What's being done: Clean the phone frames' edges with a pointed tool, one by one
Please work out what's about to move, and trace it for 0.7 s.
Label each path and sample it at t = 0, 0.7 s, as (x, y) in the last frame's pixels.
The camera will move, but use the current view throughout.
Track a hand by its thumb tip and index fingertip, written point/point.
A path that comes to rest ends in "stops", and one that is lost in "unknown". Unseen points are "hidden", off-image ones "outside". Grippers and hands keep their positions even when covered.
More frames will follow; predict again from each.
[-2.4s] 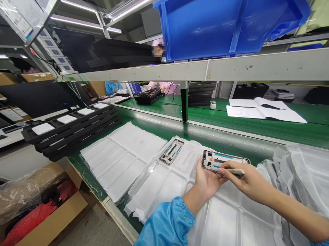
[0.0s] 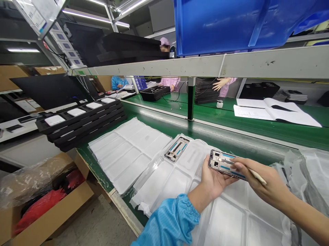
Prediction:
phone frame with blue strips: (230, 165) (233, 156)
cream-handled pointed tool: (254, 174) (253, 159)
right hand: (237, 167)/(230, 165) (232, 164)/(247, 161)

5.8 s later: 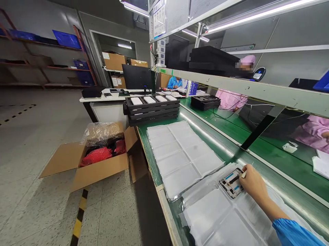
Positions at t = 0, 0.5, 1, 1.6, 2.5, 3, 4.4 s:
phone frame with blue strips: (234, 182) (233, 183) (250, 179) outside outside outside outside
cream-handled pointed tool: (244, 174) (243, 174) (279, 169) hidden hidden outside outside
right hand: (244, 174)/(242, 172) (239, 170)/(241, 172) (266, 167)/(274, 169) outside outside outside outside

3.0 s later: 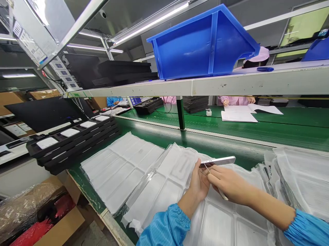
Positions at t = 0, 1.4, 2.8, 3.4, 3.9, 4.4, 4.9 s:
phone frame with blue strips: (217, 162) (207, 166) (208, 168) (212, 168) (212, 167) (209, 168) (209, 168)
cream-handled pointed tool: (218, 189) (224, 174) (220, 172) (221, 166) (220, 166) (223, 168) (222, 166)
left hand: (200, 158)/(209, 164) (202, 159)/(209, 166) (204, 160)/(210, 167) (204, 161)/(210, 167) (202, 160)/(207, 165) (192, 158)/(206, 161) (191, 161)/(207, 159)
right hand: (216, 179)/(214, 188) (217, 169)/(221, 178) (212, 169)/(216, 175) (208, 167)/(220, 169) (208, 168)/(219, 169) (209, 174)/(222, 170) (214, 164)/(211, 160)

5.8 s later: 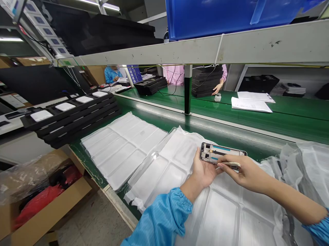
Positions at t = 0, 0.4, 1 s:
right hand: (220, 165)/(217, 168) (219, 164)/(216, 168) (218, 168)/(222, 155)

